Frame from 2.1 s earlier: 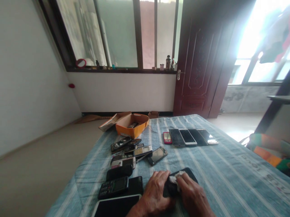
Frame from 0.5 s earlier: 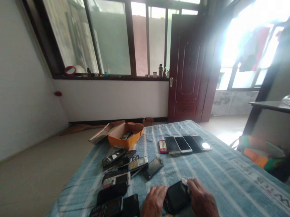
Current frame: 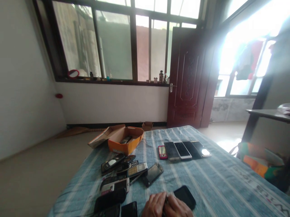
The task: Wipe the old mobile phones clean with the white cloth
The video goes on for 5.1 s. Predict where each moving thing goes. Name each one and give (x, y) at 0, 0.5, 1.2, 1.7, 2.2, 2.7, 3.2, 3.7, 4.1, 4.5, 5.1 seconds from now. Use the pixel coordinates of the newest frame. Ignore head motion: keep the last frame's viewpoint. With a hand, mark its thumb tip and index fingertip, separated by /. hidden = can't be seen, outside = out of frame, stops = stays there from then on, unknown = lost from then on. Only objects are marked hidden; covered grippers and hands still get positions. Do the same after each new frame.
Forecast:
black smartphone: (177, 203) (180, 200) (175, 206) (178, 206) (178, 204) (178, 204) (178, 204) (179, 204) (178, 204) (174, 208) (173, 207)
small white cloth: hidden hidden (183, 186) (166, 191) hidden hidden hidden hidden hidden (169, 196) (167, 197)

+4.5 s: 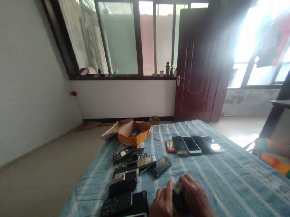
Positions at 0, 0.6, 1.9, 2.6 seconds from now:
small white cloth: (177, 187) (175, 188) hidden (195, 179)
left hand: (178, 205)/(171, 180) (173, 201)/(170, 178) (175, 205)/(170, 180) (179, 210)/(174, 184)
right hand: (187, 186)/(180, 188) (184, 188)/(178, 190) (178, 189)/(174, 192) (200, 180)/(194, 182)

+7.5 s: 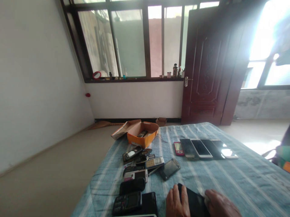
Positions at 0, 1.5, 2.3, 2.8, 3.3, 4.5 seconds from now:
small white cloth: (207, 201) hidden hidden hidden hidden (190, 200)
left hand: (179, 197)/(182, 186) (176, 202)/(182, 189) (177, 202)/(180, 188) (183, 212)/(182, 188) (180, 212)/(182, 190) outside/(181, 188)
right hand: (211, 202)/(204, 203) (189, 200)/(183, 201) unknown

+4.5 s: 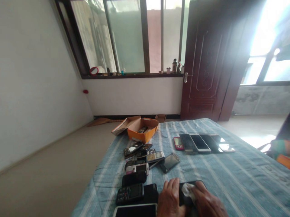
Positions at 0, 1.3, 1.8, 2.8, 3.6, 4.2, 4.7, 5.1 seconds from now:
black smartphone: (187, 193) (192, 193) (192, 191) (189, 192) (188, 189) (188, 187) stops
small white cloth: (188, 190) hidden hidden (197, 176) (202, 182) (184, 193) (182, 189) (183, 199)
left hand: (182, 208)/(180, 180) (183, 203)/(177, 177) (184, 202)/(175, 173) (185, 207)/(180, 180) (184, 205)/(180, 181) (181, 201)/(180, 180) (181, 204)/(178, 176) (186, 215)/(181, 179)
right hand: (198, 196)/(190, 197) (181, 184)/(177, 190) (178, 187)/(176, 190) (205, 179)/(202, 185) (207, 185)/(204, 190) (193, 200)/(187, 203) (189, 201)/(182, 202) (192, 204)/(184, 207)

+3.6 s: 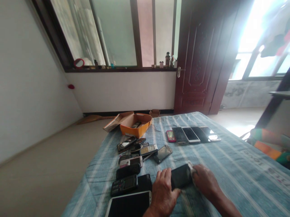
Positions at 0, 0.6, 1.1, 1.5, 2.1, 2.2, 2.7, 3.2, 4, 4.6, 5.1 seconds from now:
small white cloth: (191, 169) (175, 180) (173, 178) (174, 186) (171, 196) (171, 195) (180, 174) hidden hidden (179, 175) (178, 178)
left hand: (175, 191)/(172, 170) (172, 187)/(171, 170) (172, 190)/(170, 166) (176, 199)/(172, 169) (174, 203)/(173, 171) (174, 204)/(172, 171) (176, 208)/(173, 171) (175, 202)/(172, 167) (174, 194)/(173, 167) (173, 191)/(173, 172) (174, 191)/(174, 175)
right hand: (196, 171)/(193, 176) (183, 186)/(178, 189) (179, 187)/(173, 189) (181, 190)/(175, 192) (175, 200)/(168, 202) (172, 198)/(167, 199) (187, 177)/(183, 181) (174, 183)/(170, 185) (174, 176)/(171, 179) (186, 181)/(180, 182) (186, 183)/(180, 183)

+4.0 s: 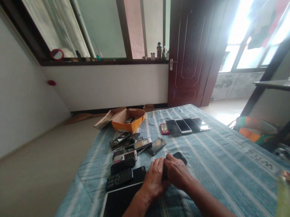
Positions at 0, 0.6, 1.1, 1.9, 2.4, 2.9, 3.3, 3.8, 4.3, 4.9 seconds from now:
small white cloth: hidden (172, 165) (172, 168) (179, 163) (169, 171) (164, 171) (164, 172) (183, 163) (182, 158) (175, 149)
left hand: (167, 182)/(166, 158) (166, 180)/(166, 162) (167, 179)/(167, 165) (169, 180)/(167, 167) (167, 182)/(166, 162) (165, 182)/(167, 161) (166, 183)/(166, 162) (169, 183)/(167, 165) (171, 178)/(167, 164) (167, 178)/(168, 162)
right hand: (167, 166)/(165, 169) (178, 169)/(173, 170) (178, 171)/(173, 172) (187, 166)/(179, 165) (175, 173)/(173, 176) (166, 178)/(166, 181) (168, 178)/(168, 182) (189, 165)/(181, 165) (189, 162)/(181, 159) (179, 150)/(173, 148)

